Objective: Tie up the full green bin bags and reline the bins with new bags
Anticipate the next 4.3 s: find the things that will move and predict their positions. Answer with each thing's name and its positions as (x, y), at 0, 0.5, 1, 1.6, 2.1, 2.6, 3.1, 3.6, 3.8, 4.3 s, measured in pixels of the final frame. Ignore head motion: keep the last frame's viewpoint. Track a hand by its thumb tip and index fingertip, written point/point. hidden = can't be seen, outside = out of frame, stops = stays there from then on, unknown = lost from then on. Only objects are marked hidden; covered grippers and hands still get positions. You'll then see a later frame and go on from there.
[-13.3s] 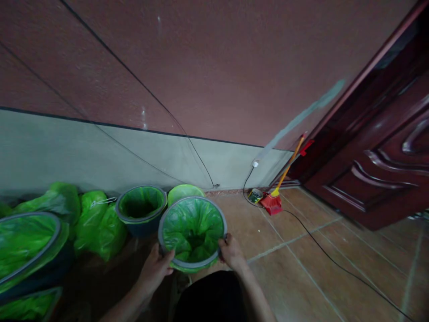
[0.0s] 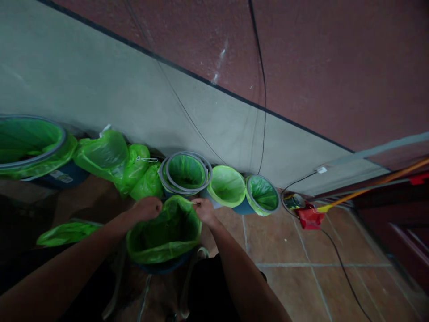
full green drawstring bin bag: (164, 233) (163, 235) (164, 232) (164, 228) (166, 228) (164, 238) (158, 244) (159, 241) (162, 240) (163, 243)
left hand: (156, 214)/(158, 218) (164, 202)/(163, 200) (160, 207)/(163, 205) (134, 202)/(131, 205) (140, 209)/(137, 206) (169, 208)/(171, 198) (175, 202)/(178, 195) (182, 211)/(178, 221) (177, 206)/(176, 215) (187, 229)/(186, 235)
right hand: (193, 206)/(188, 206) (200, 206)/(193, 206) (201, 203)/(197, 203) (206, 206)/(202, 204) (206, 201)/(202, 202) (190, 201)/(188, 194) (158, 219)/(163, 211) (186, 188)/(186, 193) (197, 186)/(198, 182) (193, 192)/(187, 188)

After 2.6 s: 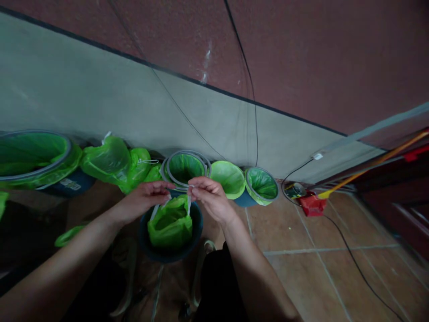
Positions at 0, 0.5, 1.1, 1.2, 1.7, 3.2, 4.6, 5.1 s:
full green drawstring bin bag: (170, 224) (166, 229) (166, 228) (169, 227) (170, 228) (167, 233) (168, 228) (167, 227)
left hand: (172, 198)/(174, 191) (178, 191)/(180, 187) (185, 202)/(182, 211) (180, 198)/(180, 206) (191, 217)/(191, 223) (180, 207)/(183, 210) (176, 204)/(171, 210) (182, 205)/(184, 203)
right hand: (190, 188)/(189, 183) (164, 209)/(168, 203) (186, 179)/(187, 185) (196, 175)/(197, 174) (192, 179)/(187, 177) (193, 193)/(185, 190) (192, 207)/(195, 212) (179, 198)/(187, 208)

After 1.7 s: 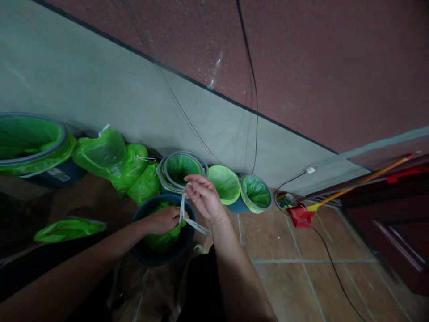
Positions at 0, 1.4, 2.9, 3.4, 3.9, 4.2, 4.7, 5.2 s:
left hand: (185, 221)/(184, 226) (175, 210)/(178, 213) (171, 205)/(165, 212) (177, 207)/(179, 206) (180, 201)/(180, 205) (181, 202)/(176, 203) (174, 206)/(175, 207) (175, 201)/(177, 201)
right hand: (191, 183)/(186, 180) (189, 196)/(182, 192) (186, 210)/(190, 215) (175, 200)/(182, 211) (176, 203)/(170, 199) (179, 204)/(180, 206) (180, 207)/(179, 210) (176, 204)/(176, 210)

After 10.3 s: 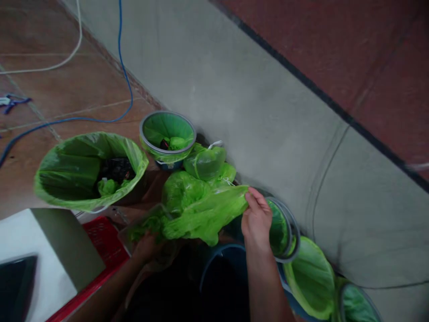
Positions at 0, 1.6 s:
empty green bin bag: (204, 215) outside
right hand: (245, 193)/(248, 191) outside

